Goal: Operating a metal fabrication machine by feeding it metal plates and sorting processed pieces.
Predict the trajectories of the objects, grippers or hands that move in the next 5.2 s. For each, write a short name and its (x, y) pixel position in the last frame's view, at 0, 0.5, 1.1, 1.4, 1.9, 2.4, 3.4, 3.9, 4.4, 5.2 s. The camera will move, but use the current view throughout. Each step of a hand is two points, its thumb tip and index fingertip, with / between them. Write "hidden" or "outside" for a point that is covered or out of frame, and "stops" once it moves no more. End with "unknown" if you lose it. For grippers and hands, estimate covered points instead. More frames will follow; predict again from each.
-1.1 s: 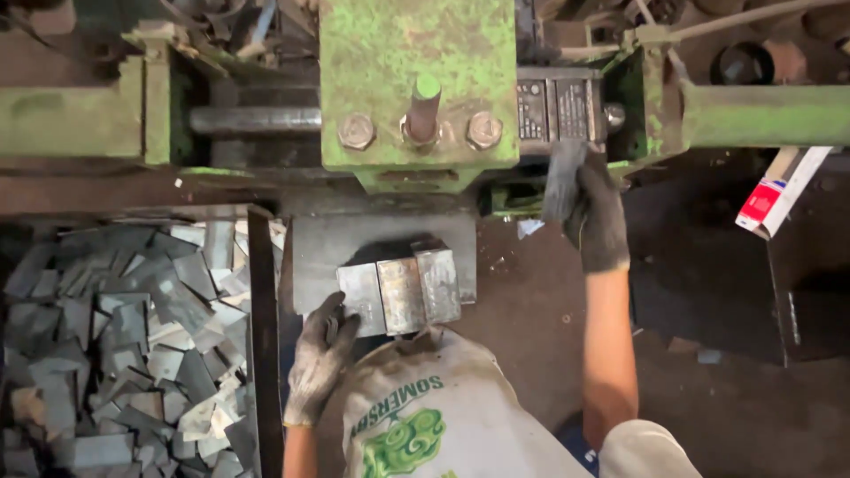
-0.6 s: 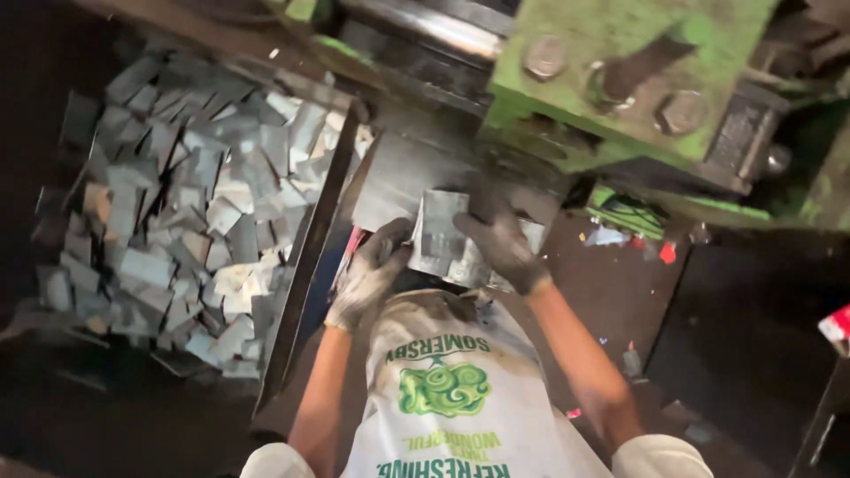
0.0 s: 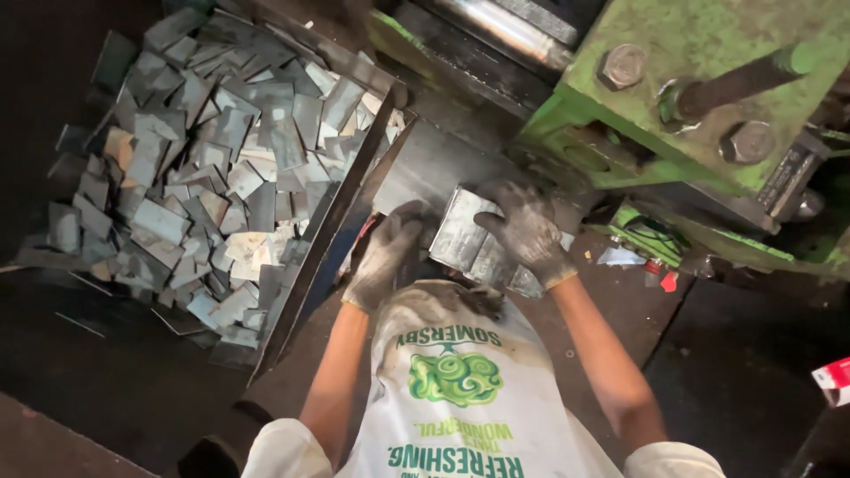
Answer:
dark gray metal plate: (467, 231) (505, 238) (792, 200) (769, 146) (788, 165) stops
rust-streaked metal plate: hidden (468, 231) (478, 212) (516, 220) (571, 241) (561, 239) (562, 242) (565, 243) (558, 236) (521, 258)
blue-gray metal plate: hidden hidden hidden hidden (594, 248) (591, 245) (610, 255) (615, 252) (761, 196) (748, 138)
light gray metal plate: hidden hidden hidden hidden (614, 250) (621, 254) (637, 275) (644, 276) (779, 228) (774, 212)
left hand: (416, 230)/(423, 208) (479, 219)/(487, 182) (462, 159)/(498, 159) (506, 191)/(521, 164) (586, 228)/(607, 214) (552, 186)/(597, 187) (580, 231)/(599, 200) (580, 229)/(598, 204) (568, 215)/(588, 187) (521, 217)/(544, 203)
right hand: (479, 220)/(488, 190) (504, 271)/(503, 253) (784, 225)/(784, 217) (768, 168)/(806, 168) (586, 278)/(586, 252) (599, 280)/(599, 254) (631, 299)/(631, 258) (634, 301)/(635, 260) (754, 242)/(768, 219) (778, 221)/(769, 216)

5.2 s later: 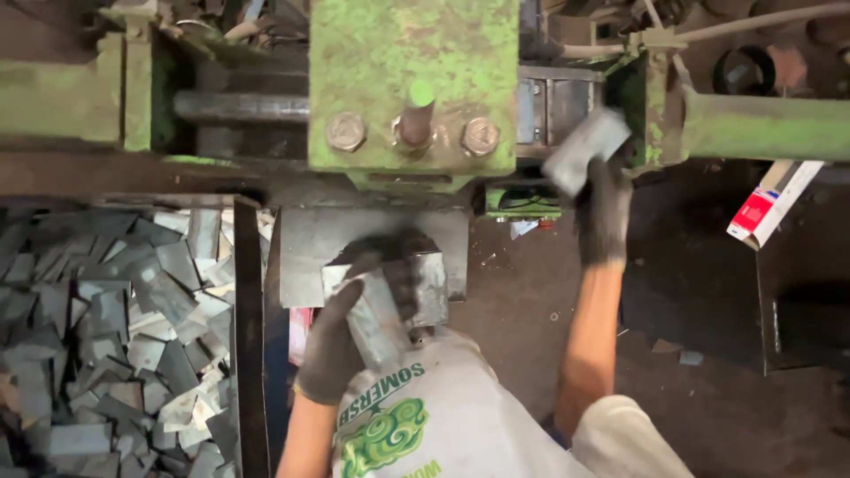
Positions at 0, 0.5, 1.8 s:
rust-streaked metal plate: (379, 319) (436, 310) (270, 332)
light gray metal plate: (586, 150) (443, 306) (277, 330)
left hand: (355, 287)/(378, 257) (410, 263)/(454, 260) (237, 296)/(258, 279)
right hand: (592, 158)/(586, 155) (514, 236)/(512, 226) (508, 236)/(505, 230)

